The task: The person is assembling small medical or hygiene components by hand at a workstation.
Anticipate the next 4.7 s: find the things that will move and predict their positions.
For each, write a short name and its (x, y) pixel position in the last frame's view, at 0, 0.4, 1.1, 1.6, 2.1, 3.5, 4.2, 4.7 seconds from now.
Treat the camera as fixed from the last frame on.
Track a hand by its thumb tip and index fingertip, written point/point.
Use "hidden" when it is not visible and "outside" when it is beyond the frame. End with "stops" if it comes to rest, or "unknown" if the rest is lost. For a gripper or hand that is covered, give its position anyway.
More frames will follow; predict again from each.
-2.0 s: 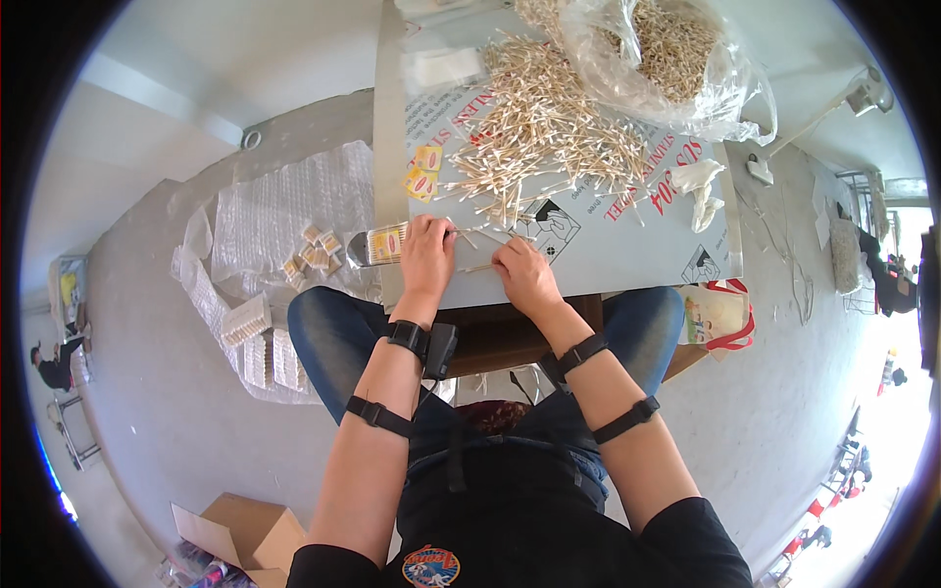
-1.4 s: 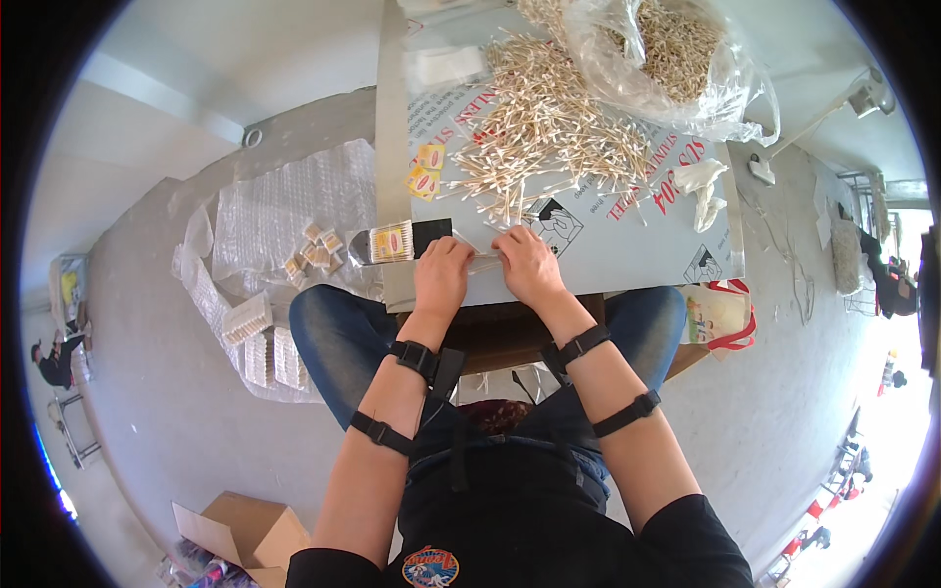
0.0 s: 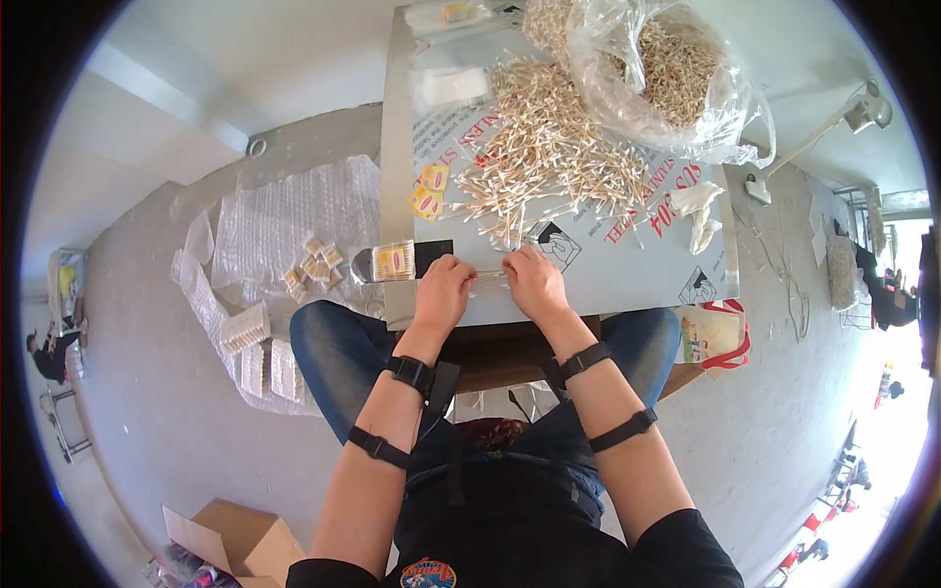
left hand: (470, 281)/(470, 276) (475, 270)/(477, 266) (480, 237)/(480, 237) (482, 328)/(481, 326) (472, 265)/(468, 262) (490, 286)/(488, 253) (468, 239)/(468, 233) (461, 258)/(465, 250)
right hand: (511, 268)/(511, 266) (516, 263)/(515, 260) (529, 247)/(524, 241) (552, 240)/(550, 238) (516, 261)/(513, 260) (522, 255)/(524, 250) (583, 237)/(585, 224) (556, 256)/(550, 251)

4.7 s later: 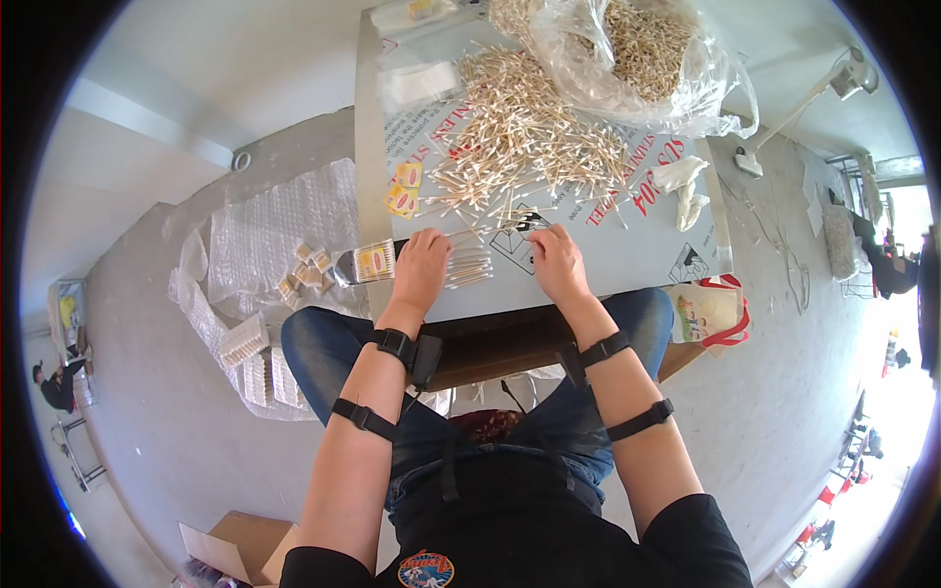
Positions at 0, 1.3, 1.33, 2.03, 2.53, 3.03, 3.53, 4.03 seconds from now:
left hand: (443, 253)/(446, 245) (450, 241)/(447, 238) (450, 242)/(448, 238) (431, 247)/(429, 223) (434, 245)/(433, 224) (440, 270)/(425, 240) (430, 247)/(423, 222) (458, 282)/(444, 247)
right hand: (538, 244)/(532, 239) (501, 238)/(495, 234) (497, 238)/(491, 234) (487, 252)/(482, 237) (480, 242)/(476, 228) (476, 287)/(485, 240) (450, 281)/(469, 236) (456, 278)/(463, 233)

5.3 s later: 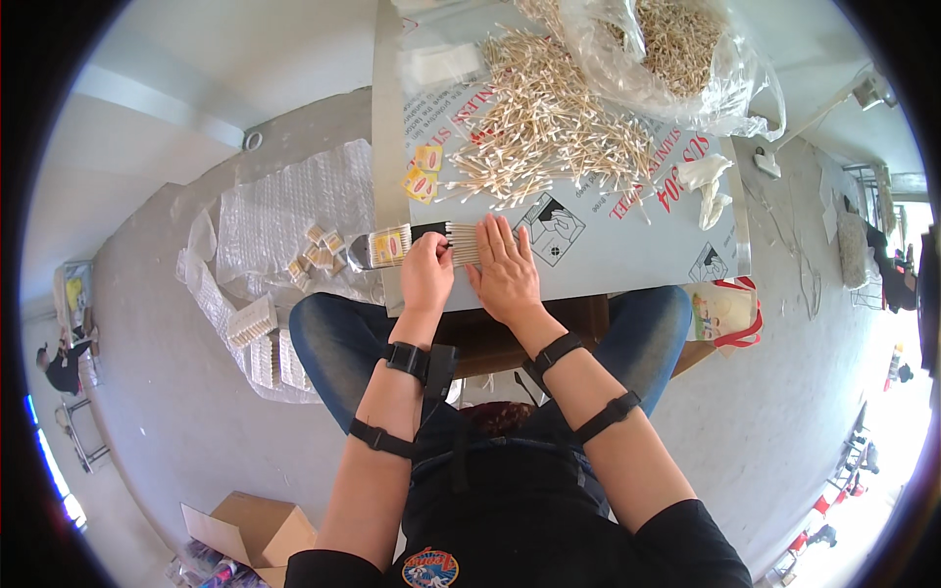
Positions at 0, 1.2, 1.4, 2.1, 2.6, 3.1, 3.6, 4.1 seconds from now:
left hand: (449, 254)/(442, 240) (483, 260)/(470, 222) (478, 258)/(467, 222) unknown
right hand: (468, 266)/(483, 222) (508, 257)/(501, 232) (516, 260)/(504, 253) (513, 263)/(499, 251) (511, 263)/(496, 246) (509, 260)/(495, 239) (504, 257)/(495, 235) (485, 261)/(484, 226)

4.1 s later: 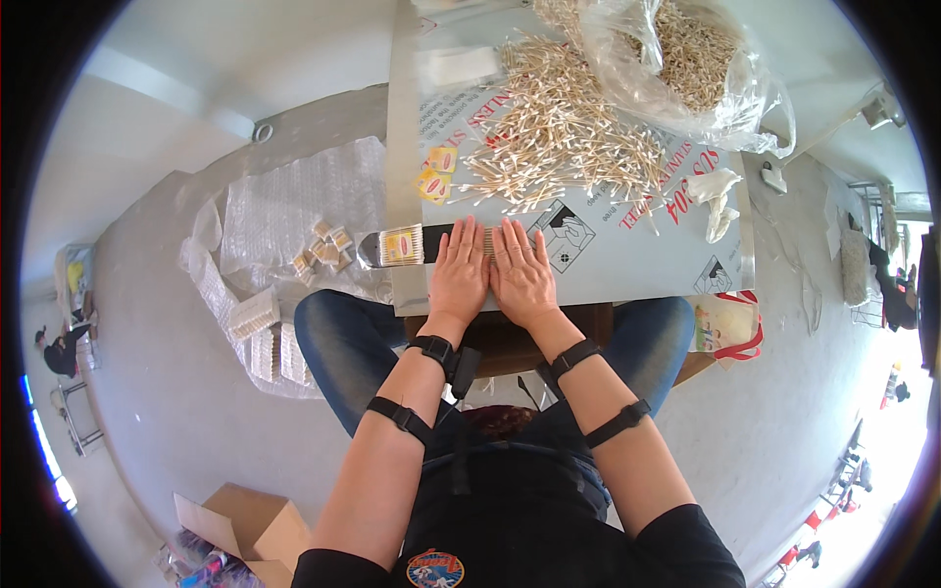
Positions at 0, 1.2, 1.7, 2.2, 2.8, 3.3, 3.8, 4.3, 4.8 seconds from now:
row of cotton swabs: (488, 243) (436, 248) (431, 247) (426, 245) (407, 248) hidden hidden hidden hidden
left hand: (486, 257)/(478, 224) (403, 252)/(394, 224) (407, 250)/(398, 222) (378, 239)/(372, 219) (344, 243)/(371, 217) (344, 242)/(369, 214) (486, 251)/(476, 217) (485, 249)/(474, 220) (484, 255)/(474, 225)
right hand: (495, 265)/(495, 230) (451, 264)/(450, 226) (429, 264)/(430, 227) (445, 236)/(452, 202) (414, 247)/(420, 213) (405, 249)/(412, 210) (522, 246)/(528, 207) (528, 201)/(516, 175) (486, 163)/(488, 120)

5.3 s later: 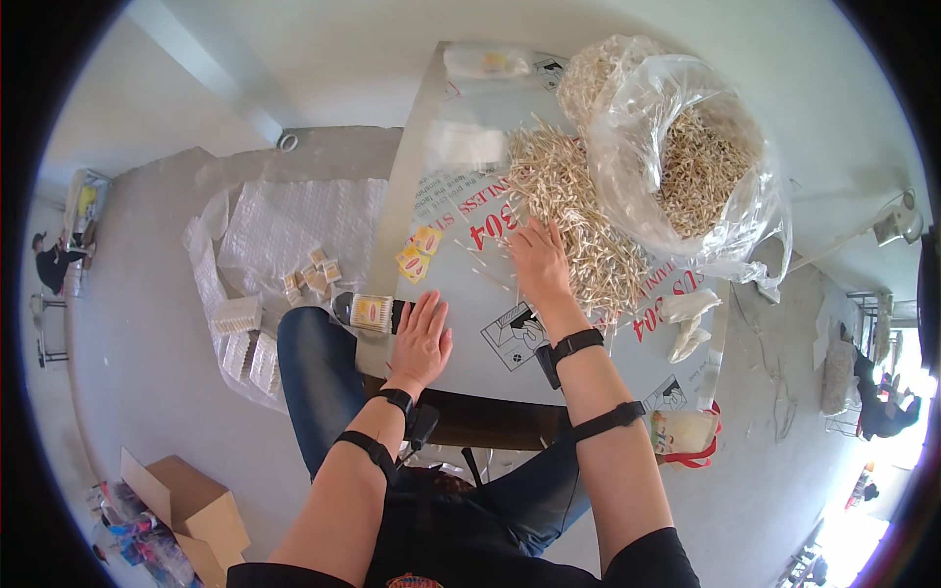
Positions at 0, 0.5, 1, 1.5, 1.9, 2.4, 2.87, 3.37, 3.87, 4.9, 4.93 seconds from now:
small bunch of cotton swabs: hidden hidden (472, 325) (476, 325) (466, 318) (467, 323) (465, 337) (467, 337) (467, 342) stops
left hand: (446, 333)/(443, 304) (452, 333)/(447, 302) (455, 331)/(451, 298) (460, 333)/(461, 323) (449, 324)/(451, 319) (446, 328)/(456, 323) (444, 340)/(453, 319) (458, 349)/(460, 318) (459, 354)/(457, 321) (452, 350)/(459, 328) (453, 349)/(460, 328)
right hand: (514, 251)/(511, 238) (468, 287)/(466, 282) (520, 308)/(525, 297) (521, 300)/(528, 299) (507, 359)/(509, 357) (535, 315)/(544, 313) (509, 324)/(512, 323) (545, 333)/(546, 330) (529, 317)/(531, 309) (501, 383)/(504, 381) (499, 387)/(501, 386)

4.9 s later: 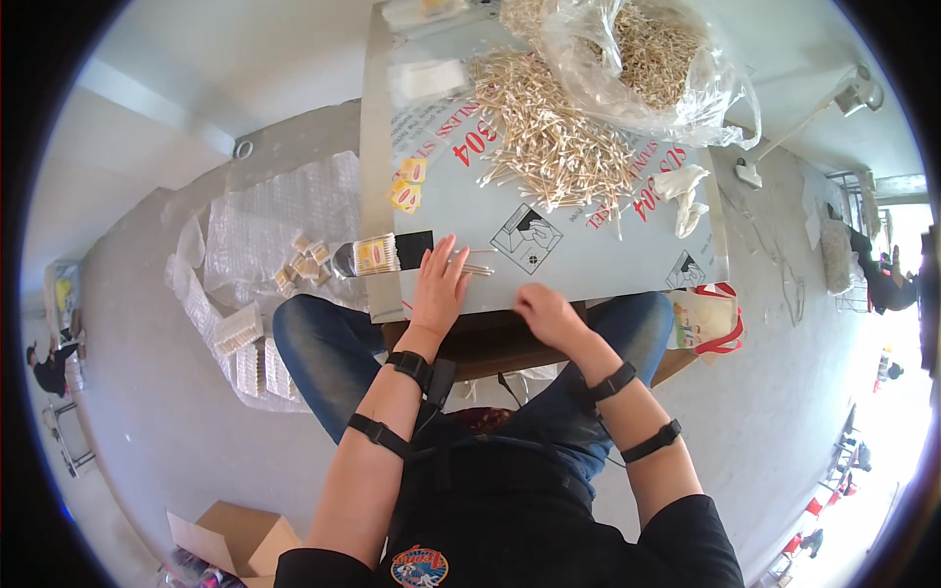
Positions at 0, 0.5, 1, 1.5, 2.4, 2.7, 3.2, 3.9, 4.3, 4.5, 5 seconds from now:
left hand: (463, 277)/(465, 252) (466, 271)/(464, 254) (466, 272)/(465, 256) (468, 272)/(462, 247) (475, 276)/(471, 244) (471, 286)/(472, 254) (473, 279)/(476, 247) (475, 273)/(466, 240) (484, 285)/(479, 248) (485, 277)/(474, 241) (478, 279)/(471, 243)
right hand: (520, 303)/(522, 301) (537, 208)/(551, 195) (516, 214)/(521, 202) (496, 254)/(494, 249) (502, 250)/(500, 246) (499, 239)/(499, 235) (493, 251)/(494, 248) (493, 244)/(491, 242) (551, 215)/(553, 195) (546, 213)/(545, 203) (526, 221)/(523, 218)

